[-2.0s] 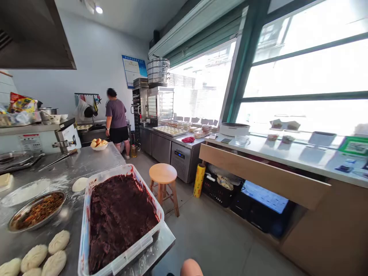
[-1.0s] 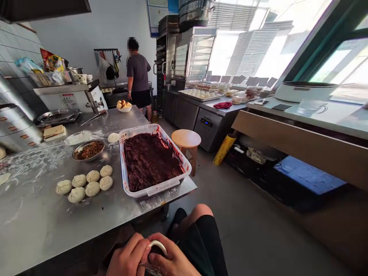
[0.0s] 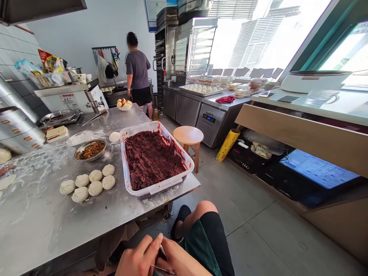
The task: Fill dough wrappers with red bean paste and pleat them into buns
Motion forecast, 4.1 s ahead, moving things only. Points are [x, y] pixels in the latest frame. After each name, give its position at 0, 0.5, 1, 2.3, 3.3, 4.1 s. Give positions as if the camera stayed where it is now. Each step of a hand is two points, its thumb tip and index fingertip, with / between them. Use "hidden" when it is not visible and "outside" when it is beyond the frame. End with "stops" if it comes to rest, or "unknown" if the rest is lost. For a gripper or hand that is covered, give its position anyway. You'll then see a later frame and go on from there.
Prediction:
right hand: [157, 262]/[159, 258] [153, 251]/[152, 248] [157, 260]/[158, 256] [156, 251]/[153, 249] [158, 222]/[152, 245] [158, 225]/[151, 246]

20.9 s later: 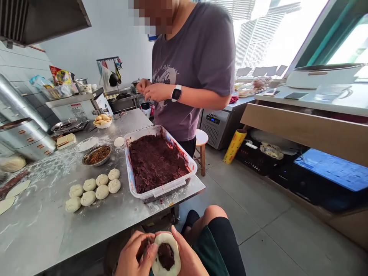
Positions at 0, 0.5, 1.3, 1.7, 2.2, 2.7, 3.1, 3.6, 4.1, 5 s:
white dough bun with red bean filling: [166, 256] outside outside outside outside outside outside outside outside outside
flat metal filling spatula: [148, 245] [135, 265] outside outside outside outside outside outside outside outside
left hand: [154, 246]/[155, 244] [148, 264]/[149, 264] outside outside outside outside outside outside outside outside
right hand: [172, 227]/[159, 237] outside outside outside outside outside outside outside outside outside

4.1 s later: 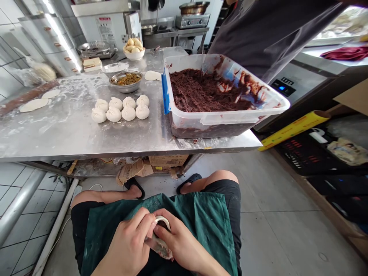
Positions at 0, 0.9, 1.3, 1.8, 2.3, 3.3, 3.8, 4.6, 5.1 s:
flat metal filling spatula: [158, 246] [155, 242] [161, 239] [164, 247] [162, 246] [163, 243] [166, 249] stops
left hand: [145, 226]/[155, 225] [146, 222]/[156, 215] [146, 223]/[160, 210] [149, 227]/[161, 217] [147, 225]/[159, 220] [146, 225]/[160, 213] [149, 227]/[160, 221] [148, 228]/[162, 220] [147, 229]/[162, 216]
right hand: [155, 222]/[153, 223] [157, 225]/[152, 217] [157, 218]/[154, 222] [158, 222]/[156, 222] [159, 218]/[155, 218] [170, 199]/[158, 219] [166, 198]/[156, 216] [164, 199]/[154, 217] [164, 198]/[154, 219]

